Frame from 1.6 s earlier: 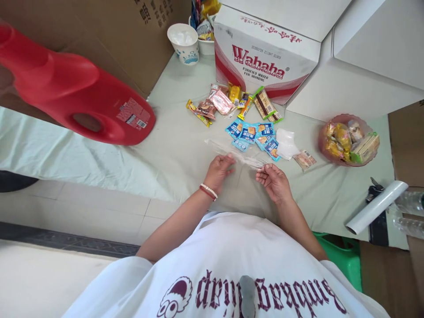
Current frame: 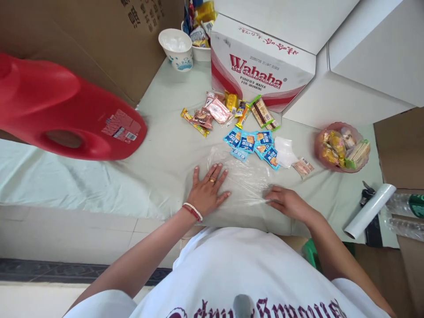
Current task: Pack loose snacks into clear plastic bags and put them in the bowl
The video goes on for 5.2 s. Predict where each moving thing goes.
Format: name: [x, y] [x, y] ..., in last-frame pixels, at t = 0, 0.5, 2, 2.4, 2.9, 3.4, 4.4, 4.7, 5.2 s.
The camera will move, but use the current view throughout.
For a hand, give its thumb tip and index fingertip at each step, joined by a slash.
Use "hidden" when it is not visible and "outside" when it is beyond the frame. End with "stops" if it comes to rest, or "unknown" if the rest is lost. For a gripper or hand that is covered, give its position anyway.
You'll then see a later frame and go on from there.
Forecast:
green-edged wafer packet: [262, 112] [262, 112] [274, 150] [241, 192] [242, 190] stops
clear plastic sheet: [240, 179] [246, 192] [246, 192] [246, 192] [246, 192] [247, 192] [244, 182] [246, 183] [249, 184]
left hand: [229, 192]/[229, 171] [228, 202]/[227, 178] [226, 215]/[222, 179] [213, 212]/[222, 192] [217, 221]/[219, 211] [226, 227]/[228, 201] [208, 177]/[206, 179] [226, 203]/[233, 194] [232, 192]/[237, 183]
right hand: [266, 203]/[261, 202] [275, 129]/[277, 125] [270, 163]/[271, 144] [247, 200]/[237, 181] [272, 212]/[266, 213] [262, 184]/[264, 186] [240, 202]/[230, 193] [240, 196]/[229, 186] [243, 165]/[241, 156]

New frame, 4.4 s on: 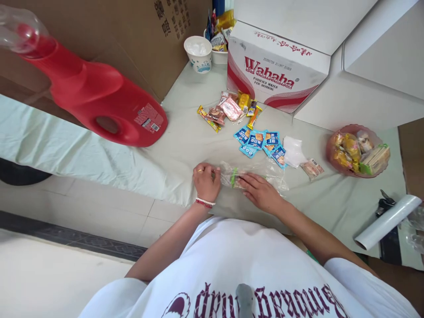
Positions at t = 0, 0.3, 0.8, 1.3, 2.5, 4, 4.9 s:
green-edged wafer packet: [245, 180] [245, 180] [249, 181] [242, 181] [251, 183] [262, 198] hidden
clear plastic sheet: [250, 177] [252, 178] [255, 180] [244, 177] [260, 187] [261, 196] hidden
left hand: [217, 168]/[215, 171] [231, 194]/[239, 187] [238, 185]/[244, 178] [235, 180]/[239, 182] [243, 194]/[250, 181] [270, 220]/[277, 207] [220, 192]/[219, 185]
right hand: [245, 195]/[236, 185] [245, 189]/[236, 179] [251, 161]/[250, 153] [245, 180]/[240, 177] [275, 198]/[274, 191] [272, 199]/[266, 193] unknown

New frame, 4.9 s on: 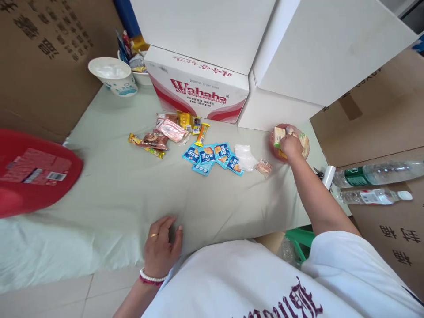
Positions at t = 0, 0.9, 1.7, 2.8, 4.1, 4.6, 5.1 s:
clear plastic sheet: hidden [246, 161] [249, 189] [224, 212] [209, 215] [187, 206] [193, 199]
small folded plastic bag: hidden hidden [227, 175] [216, 182] stops
left hand: [180, 226]/[177, 218] [183, 226]/[187, 225] [230, 185]/[221, 179] [203, 194]/[203, 198] [195, 197]/[201, 198] [173, 193]/[182, 193] unknown

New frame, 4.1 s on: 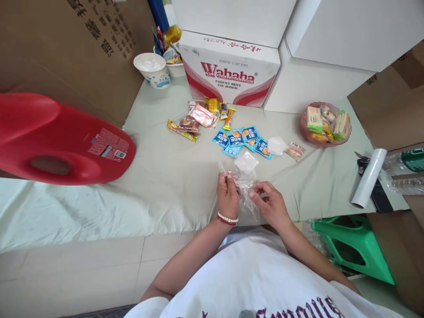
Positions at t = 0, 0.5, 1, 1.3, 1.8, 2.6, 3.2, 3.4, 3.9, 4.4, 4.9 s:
clear plastic sheet: [244, 190] [220, 180] [226, 174] [232, 176] [224, 180] [226, 185] [222, 176] [224, 175] [235, 185] stops
small folded plastic bag: [246, 163] [246, 163] [246, 163] [246, 163] [246, 163] [246, 163] [268, 143] stops
left hand: [230, 173]/[234, 176] [209, 170]/[216, 171] unknown
right hand: [252, 190]/[253, 192] [242, 174]/[241, 181] [256, 169]/[257, 172] [266, 173]/[267, 179] [269, 167]/[267, 173] [262, 152]/[260, 148] [276, 150]/[274, 158] [254, 176]/[260, 184] [275, 187]/[278, 193] [268, 194]/[273, 177] [279, 182]/[277, 173]

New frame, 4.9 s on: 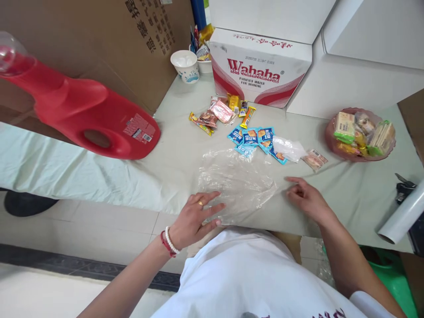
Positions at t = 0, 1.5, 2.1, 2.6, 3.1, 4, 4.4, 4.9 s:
pink and white snack packet: [222, 110] [222, 110] [239, 124] [255, 181] [293, 140] [284, 140] stops
reddish-brown snack packet: [208, 118] [208, 118] [208, 118] [208, 118] [208, 118] [242, 158] [249, 182] [245, 184]
left hand: [218, 217]/[223, 207] [221, 185]/[224, 172] [229, 191]/[227, 173] [225, 190]/[226, 173] [226, 191]/[228, 175] [230, 190]/[229, 174] [228, 190]/[230, 174] [218, 185]/[218, 169]
right hand: [289, 189]/[289, 180] [249, 136]/[251, 133] [241, 129]/[245, 126] [260, 182]/[255, 182] [294, 143]/[293, 139] [245, 147]/[246, 151] [252, 189]/[252, 170] [248, 193]/[243, 175]

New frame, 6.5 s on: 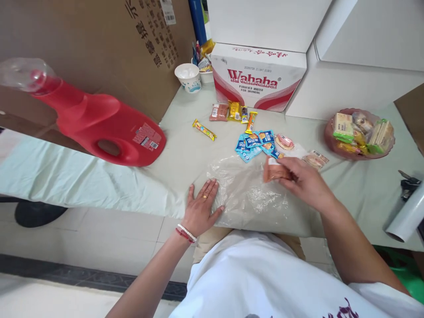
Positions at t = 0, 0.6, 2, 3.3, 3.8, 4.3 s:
clear plastic sheet: [248, 190] [248, 190] [241, 177] [234, 184] [239, 189] [262, 188]
reddish-brown snack packet: [277, 170] [246, 189] [246, 189] [246, 189] [243, 188] [255, 187]
left hand: [221, 206]/[219, 183] [209, 216]/[224, 199] [217, 181]/[206, 169] [211, 179]/[211, 178] [215, 181]/[218, 181] [257, 194]/[269, 192]
right hand: [280, 178]/[274, 162] [273, 228]/[267, 210] [245, 160]/[242, 161] [244, 181]/[237, 183] [252, 207]/[233, 202] [259, 213]/[250, 214]

